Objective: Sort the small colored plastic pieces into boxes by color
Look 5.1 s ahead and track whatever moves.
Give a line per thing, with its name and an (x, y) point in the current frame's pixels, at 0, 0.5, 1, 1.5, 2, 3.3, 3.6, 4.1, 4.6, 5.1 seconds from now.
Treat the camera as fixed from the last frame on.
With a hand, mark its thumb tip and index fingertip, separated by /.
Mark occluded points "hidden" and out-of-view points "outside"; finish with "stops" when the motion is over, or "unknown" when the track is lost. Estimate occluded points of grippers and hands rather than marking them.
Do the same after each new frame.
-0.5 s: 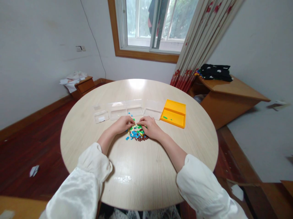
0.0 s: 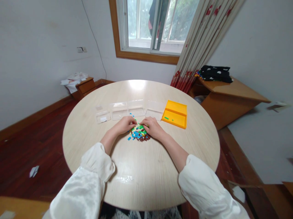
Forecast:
cream plastic piece: hidden (135, 123) (134, 116) (123, 107) (120, 110) hidden (119, 116) hidden hidden hidden
cream plastic piece: hidden hidden hidden hidden hidden hidden (140, 120) (135, 118) (121, 111) (119, 114)
left hand: (134, 125)/(137, 127) (134, 123)/(137, 125) (135, 116)/(133, 116) (123, 109)/(122, 107) (118, 112)/(121, 111) (135, 119)/(136, 117) (139, 122)/(140, 121) (135, 118)/(135, 121) (120, 112)/(122, 114) (119, 114)/(119, 115)
right hand: (143, 125)/(139, 126) (142, 126)/(142, 127) (142, 126)/(142, 126) (143, 124)/(142, 125) (144, 121)/(143, 122) (143, 121)/(142, 122) (140, 121)/(140, 122) (146, 119)/(143, 120) (147, 123)/(144, 123) (150, 125)/(145, 125)

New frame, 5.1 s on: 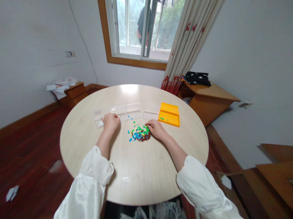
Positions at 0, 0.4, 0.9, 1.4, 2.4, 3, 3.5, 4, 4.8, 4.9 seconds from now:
small white plastic piece: hidden hidden hidden hidden (142, 123) (105, 118) (104, 119) (104, 118) hidden hidden
left hand: (118, 118)/(118, 119) (117, 117)/(118, 118) (145, 125)/(144, 131) (152, 131)/(152, 135) (141, 124)/(143, 125) (103, 118)/(104, 119) (102, 121)/(103, 121) (102, 120)/(103, 119) (116, 115)/(119, 114) (119, 115)/(121, 114)
right hand: (149, 126)/(144, 126) (147, 127)/(144, 128) (148, 128)/(146, 128) (149, 126)/(146, 127) (144, 124)/(143, 124) (146, 125)/(141, 126) (152, 126)/(147, 128) (147, 130)/(143, 131) (142, 133)/(139, 134) (142, 132)/(140, 133)

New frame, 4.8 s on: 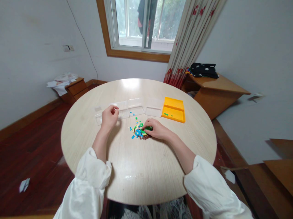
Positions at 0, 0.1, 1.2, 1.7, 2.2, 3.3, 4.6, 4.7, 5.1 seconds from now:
gray-brown plastic piece: hidden hidden (144, 122) (144, 121) (145, 117) (154, 112) (152, 115) stops
pale yellow plastic piece: hidden hidden (142, 121) (142, 120) (139, 116) (134, 112) (133, 111) (133, 112) (129, 111)
left hand: (117, 111)/(119, 110) (119, 111)/(122, 111) (145, 123)/(143, 123) (144, 123)/(143, 122) (141, 117)/(140, 117) (134, 112)/(135, 113) (132, 112)/(134, 113) (132, 112)/(134, 113) (128, 111)/(130, 112)
right hand: (145, 130)/(142, 131) (145, 129)/(143, 130) (145, 123)/(145, 123) (145, 123)/(143, 121) (148, 118)/(144, 118) (155, 117)/(153, 112) (151, 123)/(149, 124) stops

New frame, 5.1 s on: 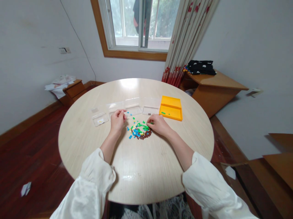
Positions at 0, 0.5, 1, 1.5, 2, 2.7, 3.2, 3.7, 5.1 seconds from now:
pale yellow plastic piece: (125, 111) (114, 109) (104, 112) (109, 112) hidden hidden hidden hidden hidden
left hand: (124, 111)/(126, 112) (112, 109)/(113, 110) (103, 111)/(102, 114) (109, 112)/(109, 113) (123, 113)/(125, 116) (132, 121)/(135, 121) (132, 118)/(134, 119) (138, 116)/(136, 116) (140, 121)/(138, 118)
right hand: (148, 123)/(148, 125) (152, 118)/(152, 119) (153, 115)/(153, 114) (173, 107)/(172, 108) (161, 109)/(159, 111) (148, 122)/(142, 122) (145, 123)/(142, 124) (145, 123)/(144, 125) (146, 121)/(142, 116)

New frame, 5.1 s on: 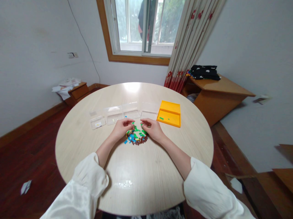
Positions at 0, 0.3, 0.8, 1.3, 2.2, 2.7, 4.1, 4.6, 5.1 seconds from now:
small green plastic piece: (142, 123) (142, 124) (139, 123) (139, 125) (168, 112) (169, 112) (167, 121) stops
left hand: (136, 126)/(135, 123) (137, 127)/(135, 124) (137, 128)/(134, 122) (138, 128)/(136, 126) (133, 121)/(130, 121) (130, 118)/(128, 119) (131, 124)/(133, 124) (133, 127)/(136, 126) (133, 128)/(135, 128)
right hand: (142, 126)/(139, 121) (142, 126)/(139, 122) (141, 126)/(136, 123) (140, 126)/(139, 127) (169, 112)/(167, 112) (168, 111)/(168, 113) (146, 125)/(142, 126) stops

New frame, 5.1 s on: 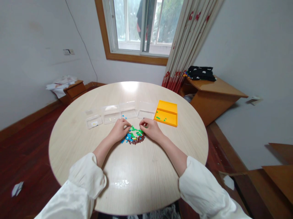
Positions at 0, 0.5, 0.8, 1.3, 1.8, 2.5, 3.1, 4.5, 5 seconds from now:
long green plastic piece: hidden hidden hidden hidden (135, 129) (135, 126) (162, 114) (163, 120) (163, 120)
right hand: (142, 126)/(139, 126) (138, 127)/(136, 127) (138, 127)/(134, 128) (136, 130)/(133, 132) (136, 131)/(132, 134) (137, 127)/(134, 128) (163, 114)/(161, 114) (140, 123)/(137, 121) (135, 125)/(134, 127)

